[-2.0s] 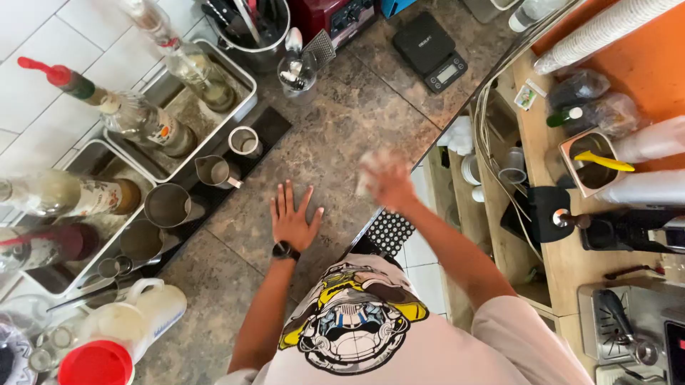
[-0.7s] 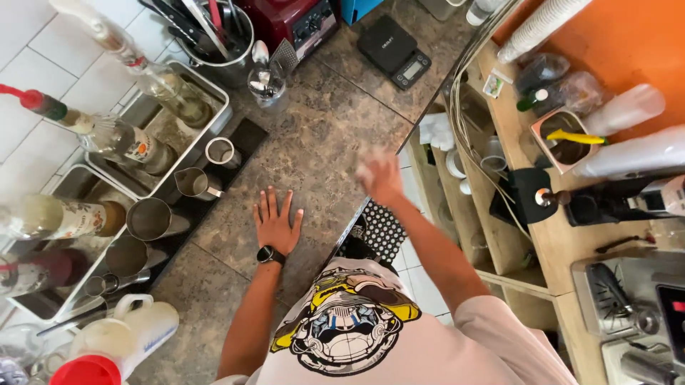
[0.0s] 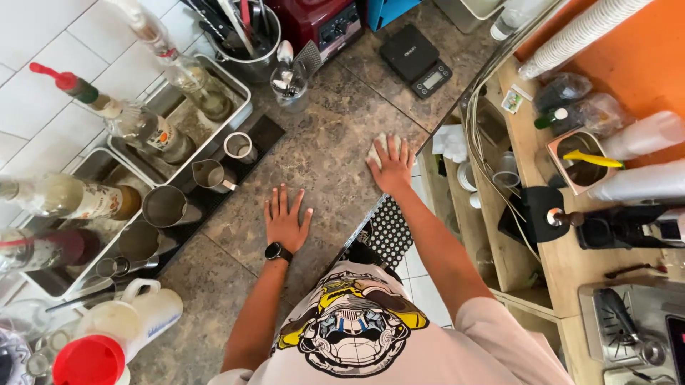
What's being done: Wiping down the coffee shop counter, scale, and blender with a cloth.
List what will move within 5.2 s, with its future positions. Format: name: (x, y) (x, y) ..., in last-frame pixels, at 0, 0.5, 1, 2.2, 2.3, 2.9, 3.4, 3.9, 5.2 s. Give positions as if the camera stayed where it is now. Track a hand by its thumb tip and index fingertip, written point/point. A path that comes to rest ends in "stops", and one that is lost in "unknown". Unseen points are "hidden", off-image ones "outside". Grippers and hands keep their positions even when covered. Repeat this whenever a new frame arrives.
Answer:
checked white cloth: (389, 153) (367, 178) (381, 165) (423, 136) (422, 136) (430, 129) (450, 61) (432, 39) (448, 77)
black digital scale: (415, 61) (415, 61) (415, 61) (424, 63) (425, 61) (412, 69) (372, 91) (366, 96) (372, 85)
left hand: (310, 211)/(301, 189) (313, 208)/(304, 187) (329, 189)/(313, 180) (419, 42)/(401, 63) (423, 38)/(404, 61) (419, 75)/(385, 66) (374, 104)/(345, 95) (362, 115)/(350, 108) (368, 119)/(345, 105)
right hand: (367, 163)/(374, 142) (356, 193)/(348, 171) (372, 178)/(365, 168) (407, 145)/(408, 129) (407, 145)/(407, 130) (419, 140)/(425, 122) (430, 67)/(439, 51) (415, 47)/(421, 30) (431, 85)/(435, 64)

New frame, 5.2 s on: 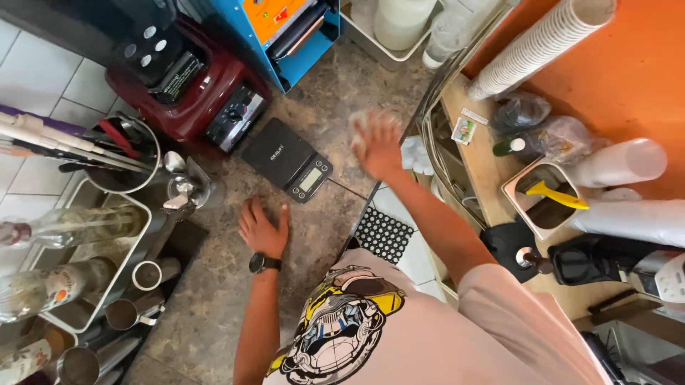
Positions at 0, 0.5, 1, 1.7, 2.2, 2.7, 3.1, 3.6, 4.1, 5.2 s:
checked white cloth: (371, 132) (396, 112) (392, 119) (386, 146) (380, 161) (359, 189) (345, 215) (351, 201) (335, 212) (370, 158)
left hand: (287, 208)/(257, 199) (289, 222)/(264, 203) stops
right hand: (354, 144)/(353, 120) (375, 123)/(378, 101) (375, 134)/(374, 114) (367, 163)/(364, 143) (363, 176)/(359, 156) (345, 198)/(336, 180) (338, 233)/(327, 211) (337, 211)/(329, 189) (321, 225)/(316, 201) (351, 175)/(367, 147)

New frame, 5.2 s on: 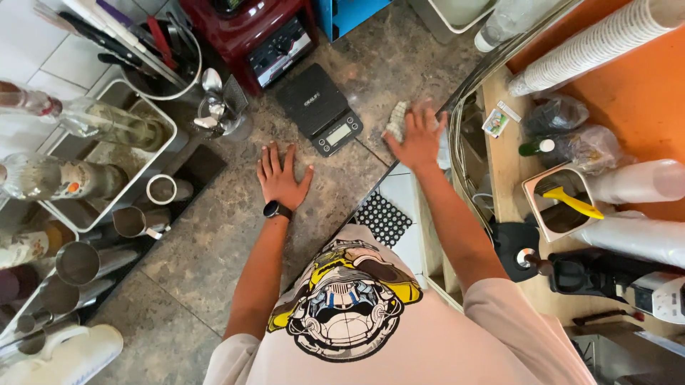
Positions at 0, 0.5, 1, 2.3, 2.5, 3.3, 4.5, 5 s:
checked white cloth: (405, 123) (424, 97) (434, 113) (390, 144) (400, 136) (401, 142) (406, 75) (390, 46)
right hand: (382, 135)/(404, 112) (398, 104)/(413, 81) (421, 106)/(442, 104) (376, 153)/(383, 129) (386, 151)/(390, 126) (381, 159)/(388, 132) (385, 89)/(392, 63) (369, 57)/(378, 32)

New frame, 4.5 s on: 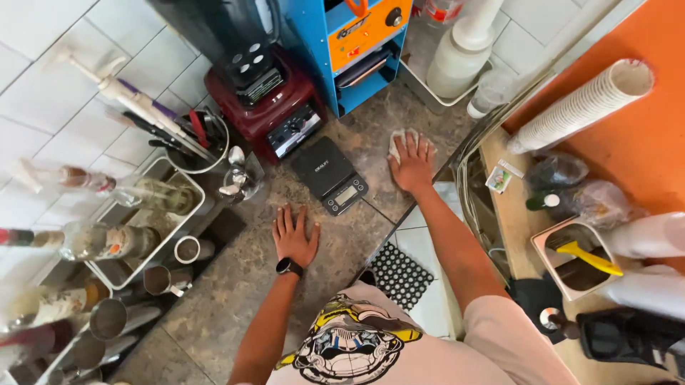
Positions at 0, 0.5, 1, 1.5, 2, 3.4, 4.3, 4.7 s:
checked white cloth: (407, 148) (393, 123) (409, 174) (398, 186) (389, 219) (353, 266) (333, 263) (359, 241)
left hand: (318, 225)/(304, 205) (325, 223)/(311, 206) (325, 224)/(310, 202) (323, 226)/(309, 206) (323, 225)/(309, 204) (279, 287)/(269, 265) stops
right hand: (388, 159)/(394, 138) (375, 133)/(382, 113) (400, 184)/(400, 161) (388, 198)/(389, 174) (374, 231)/(376, 208) (339, 280)/(335, 258) (324, 282)/(321, 256) (340, 253)/(350, 227)

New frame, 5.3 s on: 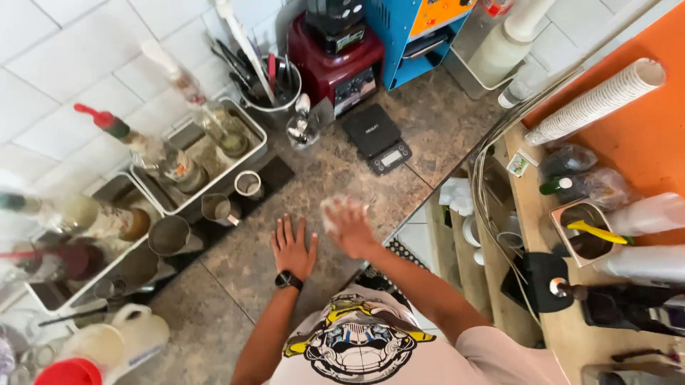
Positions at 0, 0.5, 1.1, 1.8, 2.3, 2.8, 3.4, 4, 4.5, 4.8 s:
checked white cloth: (340, 214) (367, 206) (367, 204) (360, 210) (370, 221) (376, 216) (376, 216) (376, 216) (376, 216) (381, 211)
black digital scale: (377, 139) (377, 139) (377, 139) (377, 139) (377, 139) (377, 139) (385, 131) (431, 111) (441, 107) (441, 107)
left hand: (317, 236)/(303, 219) (321, 237)/(305, 218) (321, 237)/(305, 218) (319, 239)/(305, 219) (321, 240)/(306, 221) (323, 240)/(308, 221) (325, 239)/(309, 221) (326, 235)/(310, 217) (335, 205)/(311, 188) (329, 157)/(288, 134)
right hand: (330, 233)/(328, 208) (346, 220)/(351, 196) (347, 218)/(352, 196) (343, 221)/(350, 197) (354, 235)/(356, 210) (371, 200)/(388, 170) (378, 170)/(409, 127) (425, 146)/(457, 110) (378, 214)/(386, 185) (370, 229)/(372, 203)

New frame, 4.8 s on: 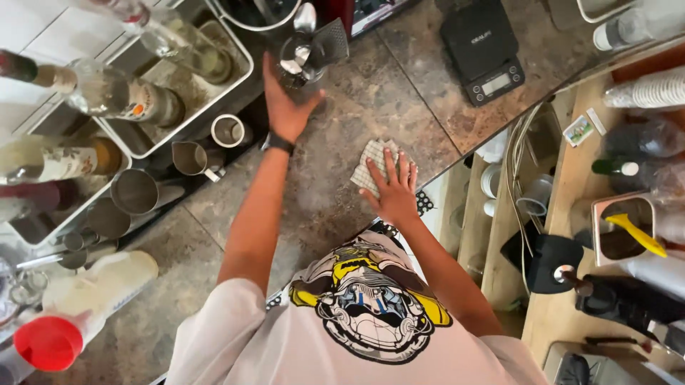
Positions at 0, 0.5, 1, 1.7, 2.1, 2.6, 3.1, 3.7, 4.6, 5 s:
checked white cloth: (380, 167) (377, 168) (380, 171) (359, 129) (342, 106) (317, 89) (337, 118) (360, 125) (319, 108) (357, 166)
clear glass holding spoons and a grater: (302, 59) (356, 95) (430, 60) stops
left hand: (322, 95)/(269, 57) (368, 117)/(337, 80) (433, 92)/(410, 49) (365, 158)/(366, 138) (351, 112)/(340, 86) (346, 103)/(326, 72) (359, 139)/(351, 107) (383, 151)/(379, 115) (343, 125)/(329, 96) (370, 189)/(373, 158)
right hand: (361, 191)/(370, 160) (361, 189)/(369, 160) (363, 190)/(371, 162) (370, 150)/(388, 112) (402, 148)/(423, 126) (405, 148)/(426, 125) (407, 146)/(428, 125) (410, 150)/(425, 124) stops

